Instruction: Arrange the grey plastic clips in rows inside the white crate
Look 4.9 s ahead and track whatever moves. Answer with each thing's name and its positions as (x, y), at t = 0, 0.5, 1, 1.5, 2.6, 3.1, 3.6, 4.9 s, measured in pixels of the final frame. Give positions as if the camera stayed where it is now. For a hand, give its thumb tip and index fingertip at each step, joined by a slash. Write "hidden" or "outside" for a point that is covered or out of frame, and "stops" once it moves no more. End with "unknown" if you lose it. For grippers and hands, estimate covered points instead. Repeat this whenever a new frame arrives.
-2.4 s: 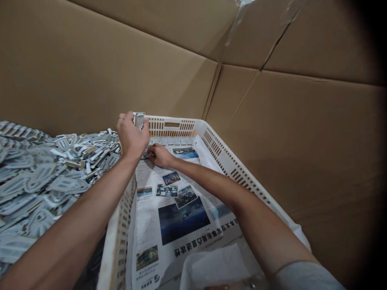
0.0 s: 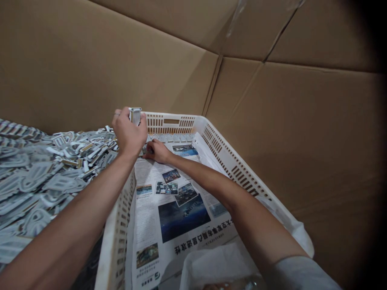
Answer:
stack of grey plastic clips: (135, 116) (136, 116) (136, 117) (137, 117) (144, 125) (144, 125) (144, 124) (152, 131)
grey plastic clip: hidden hidden hidden hidden hidden (164, 153) (155, 150) (156, 150)
left hand: (143, 115)/(138, 117) (143, 115)/(138, 117) (143, 115)/(137, 118) (144, 117)/(138, 120) (147, 132)/(148, 127) (147, 131)/(147, 126) (147, 131)/(146, 125) (159, 122)/(155, 129)
right hand: (143, 157)/(149, 152) (143, 157)/(148, 152) (142, 157)/(148, 152) (152, 146)/(152, 143) unknown

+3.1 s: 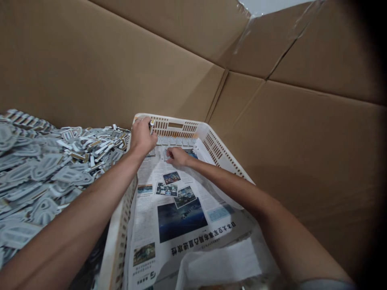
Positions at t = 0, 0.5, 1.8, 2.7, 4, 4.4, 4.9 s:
stack of grey plastic clips: (151, 126) (151, 126) (159, 133) (152, 125) hidden hidden (159, 135)
grey plastic clip: (166, 155) (158, 151) stops
grey plastic clip: hidden hidden (165, 138) (169, 153) (165, 151) stops
left hand: (153, 133)/(154, 128) (153, 133)/(153, 127) (167, 125)/(161, 132) (159, 119)/(154, 130) (158, 119)/(154, 131) (159, 119)/(156, 130) (155, 112)/(164, 130)
right hand: (168, 162)/(169, 158) (161, 158)/(161, 154) (156, 145)/(159, 135) (170, 161)/(169, 155) (169, 157)/(168, 152) (168, 157)/(168, 152) (163, 143)/(162, 141)

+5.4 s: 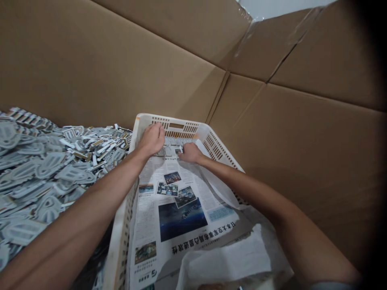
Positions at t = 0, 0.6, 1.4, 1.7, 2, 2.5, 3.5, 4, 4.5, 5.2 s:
grey plastic clip: hidden hidden hidden hidden (163, 140) (182, 165) (185, 153) (182, 151) stops
left hand: (163, 128)/(163, 135) (162, 128)/(161, 134) (162, 124)/(162, 127) (160, 129)/(164, 122) (158, 129)/(164, 120) (156, 129)/(161, 125) stops
right hand: (178, 156)/(182, 157) (179, 162)/(178, 155) (175, 157)/(175, 151) (164, 148)/(162, 140) (155, 147)/(161, 145) (180, 162)/(184, 163) (187, 158)/(189, 154) (182, 153)/(184, 151) (182, 153)/(184, 152) (181, 156)/(186, 156)

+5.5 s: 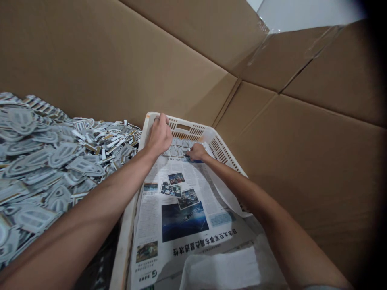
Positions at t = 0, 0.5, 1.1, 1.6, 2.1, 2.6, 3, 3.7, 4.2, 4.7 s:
grey plastic clip: hidden hidden hidden hidden hidden (177, 137) (194, 158) (196, 156) (193, 154) (193, 154)
left hand: (164, 128)/(168, 125) (164, 128)/(168, 124) (164, 128)/(168, 126) (164, 128)/(169, 125) (168, 130)/(172, 125) (176, 126)/(175, 119) (176, 126)/(173, 127) (177, 127)/(172, 128) stops
right hand: (189, 156)/(190, 155) (192, 158)/(193, 158) (188, 152)/(189, 151) (186, 152)/(187, 152) (188, 141)/(189, 145) (170, 141)/(169, 137) (197, 162)/(200, 160) (195, 160)/(200, 160) (192, 156)/(197, 156) (194, 154)/(197, 155)

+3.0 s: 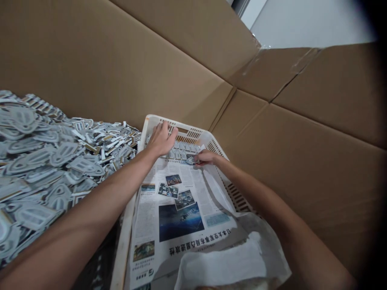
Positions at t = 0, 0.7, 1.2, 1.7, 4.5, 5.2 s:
right hand: (194, 164)/(197, 163) (192, 162)/(197, 163) (190, 159)/(194, 159) (191, 157)/(194, 158) (122, 165)/(130, 171) (149, 155)/(155, 164)

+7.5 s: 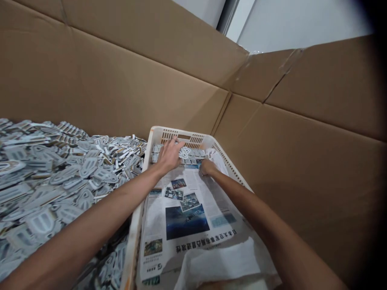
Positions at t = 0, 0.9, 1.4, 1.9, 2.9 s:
grey plastic clip: (200, 168) (200, 162) (200, 160) (200, 160) hidden
right hand: (194, 167)/(198, 164) (201, 165)/(203, 165) (198, 163)/(202, 162) (198, 161)/(200, 161) (199, 178)/(191, 177)

